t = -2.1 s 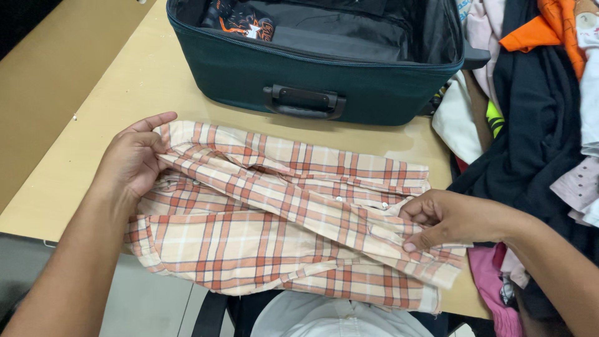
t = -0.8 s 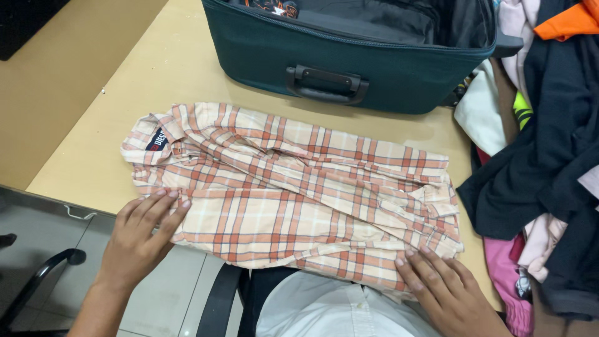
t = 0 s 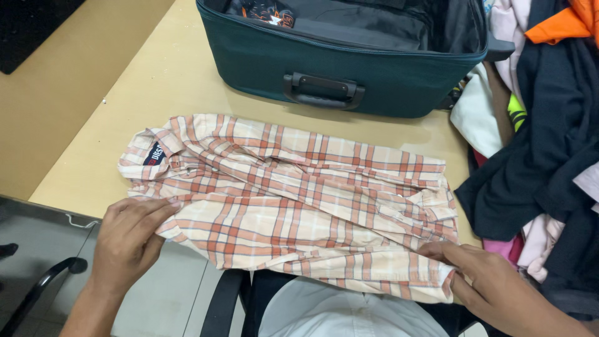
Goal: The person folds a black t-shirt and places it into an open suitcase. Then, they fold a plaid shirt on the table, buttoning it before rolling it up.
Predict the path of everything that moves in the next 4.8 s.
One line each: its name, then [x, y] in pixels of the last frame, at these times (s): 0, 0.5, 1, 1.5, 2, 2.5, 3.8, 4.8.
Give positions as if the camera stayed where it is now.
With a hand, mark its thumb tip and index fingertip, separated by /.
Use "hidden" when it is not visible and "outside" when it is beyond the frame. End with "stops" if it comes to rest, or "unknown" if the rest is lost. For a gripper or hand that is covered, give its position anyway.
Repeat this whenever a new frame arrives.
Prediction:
cream and orange plaid shirt: [292, 204] [290, 198] [296, 188] [293, 189] [293, 206] [296, 207] [311, 201] [244, 179]
left hand: [159, 226]/[177, 205] [175, 232]/[178, 212] [185, 179]/[180, 179] [175, 209]/[174, 206] [149, 235]/[174, 214] [183, 215]/[176, 201] [458, 304]/[467, 269] [142, 199]/[164, 167]
right hand: [456, 282]/[427, 250] [452, 272]/[431, 250] [455, 265]/[429, 250] [437, 251]/[449, 264] [456, 325]/[446, 315] [426, 304]/[450, 296] [427, 186]/[430, 178] [221, 53]/[211, 57]

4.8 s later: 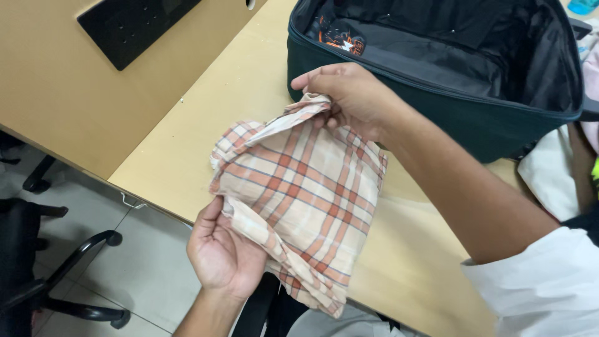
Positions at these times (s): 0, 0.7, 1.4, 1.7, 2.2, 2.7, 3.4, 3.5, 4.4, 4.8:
cream and orange plaid shirt: [304, 201] [289, 197] [295, 201] [294, 203] [292, 203] [290, 205] [293, 211] [295, 213] [306, 212] [306, 217]
left hand: [213, 203]/[235, 177] [283, 277]/[309, 231] [318, 318]/[330, 289] [324, 324]/[318, 318] [321, 323]/[312, 316] [320, 320]/[319, 315] [263, 169]/[233, 137] [265, 175]/[235, 148] [255, 182]/[240, 149] [289, 197]/[271, 169]
right hand: [308, 85]/[295, 86] [291, 172]/[289, 158] [303, 195]/[303, 160] [304, 195]/[304, 162] [306, 194]/[304, 159] [305, 195]/[303, 159] [307, 197]/[300, 162] [312, 198]/[300, 162] [350, 213]/[378, 209] [347, 194]/[371, 180]

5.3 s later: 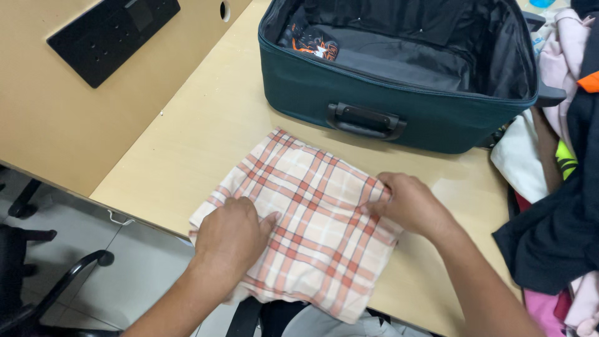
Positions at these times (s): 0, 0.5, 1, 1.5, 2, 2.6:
cream and orange plaid shirt: [299, 225] [320, 229] [343, 177] [337, 199] [336, 201] [339, 206]
left hand: [278, 217]/[244, 219] [276, 196]/[288, 134] [277, 134]/[286, 122] [244, 214]/[254, 203] [342, 185]/[340, 151] [308, 197]/[292, 154]
right hand: [367, 212]/[375, 192] [381, 213]/[402, 180] [423, 171]/[430, 161] [442, 236]/[423, 228] [342, 198]/[355, 160] [372, 223]/[388, 178]

